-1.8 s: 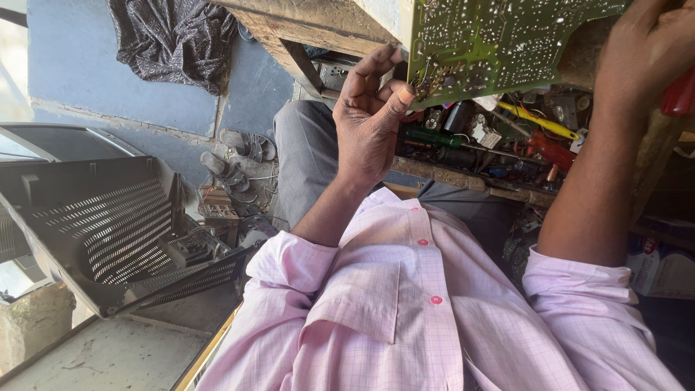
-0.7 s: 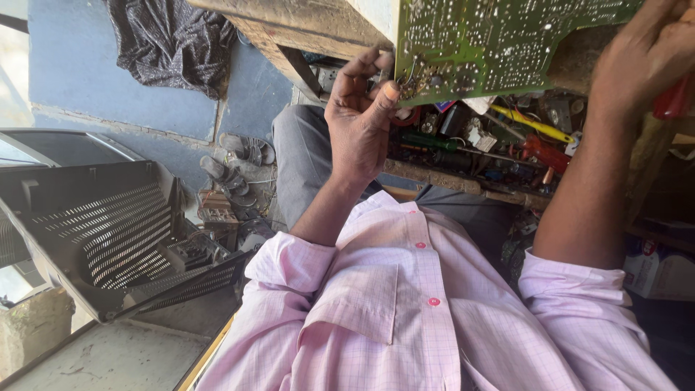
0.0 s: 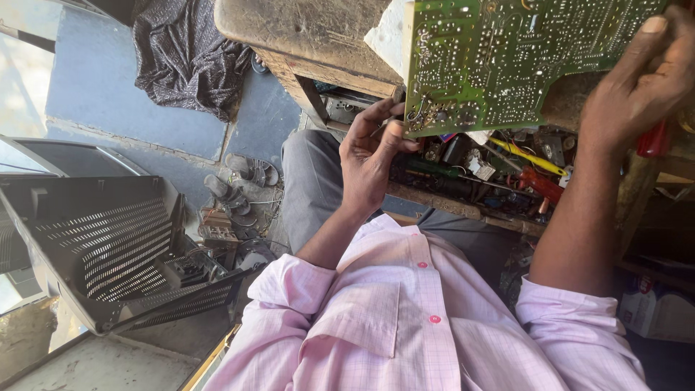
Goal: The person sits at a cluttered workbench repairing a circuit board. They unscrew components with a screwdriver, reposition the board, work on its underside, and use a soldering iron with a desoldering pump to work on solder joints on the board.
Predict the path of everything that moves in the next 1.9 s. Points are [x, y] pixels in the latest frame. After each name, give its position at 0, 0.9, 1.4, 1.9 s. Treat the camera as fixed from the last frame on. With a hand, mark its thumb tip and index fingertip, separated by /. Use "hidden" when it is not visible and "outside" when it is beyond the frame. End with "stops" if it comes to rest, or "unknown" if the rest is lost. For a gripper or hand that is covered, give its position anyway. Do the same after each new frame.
green circuit board: [510, 54] [449, 135] stops
left hand: [396, 128]/[393, 101] [429, 185]/[424, 163] [442, 201]/[439, 185] [428, 195]/[429, 176]
right hand: [653, 38]/[662, 11] [553, 207]/[560, 198] [620, 183]/[643, 176] [534, 212]/[539, 206]

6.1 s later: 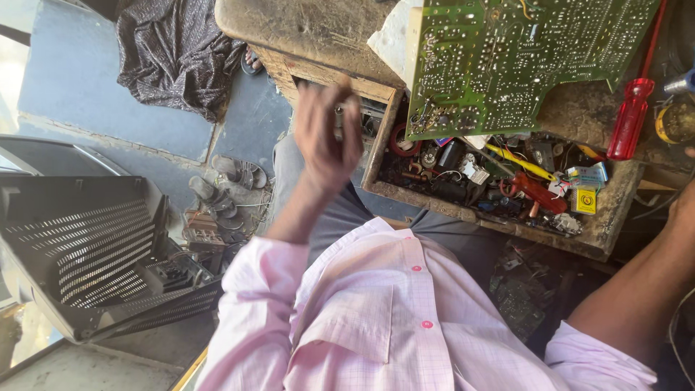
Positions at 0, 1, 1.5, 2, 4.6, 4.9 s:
green-handled screwdriver: hidden [515, 138] [504, 135] [501, 133] [500, 138] [490, 149]

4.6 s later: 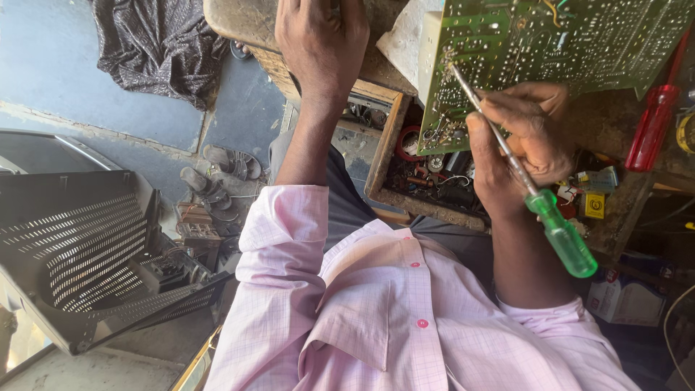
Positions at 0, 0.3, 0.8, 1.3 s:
green-handled screwdriver: [531, 187] [519, 197] [532, 214] [538, 227]
right hand: [471, 111]/[485, 110] [462, 123]/[477, 121] [486, 141]/[493, 144] [546, 211]/[552, 208]

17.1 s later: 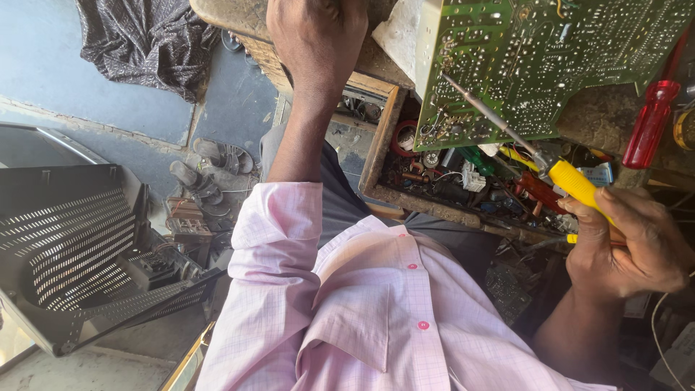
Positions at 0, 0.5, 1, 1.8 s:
yellow soldering iron: [563, 174] [569, 175] [564, 171] [638, 187]
right hand: [583, 200]/[601, 191] [590, 196]/[605, 187] [598, 187]/[594, 183] [661, 226]/[656, 215]

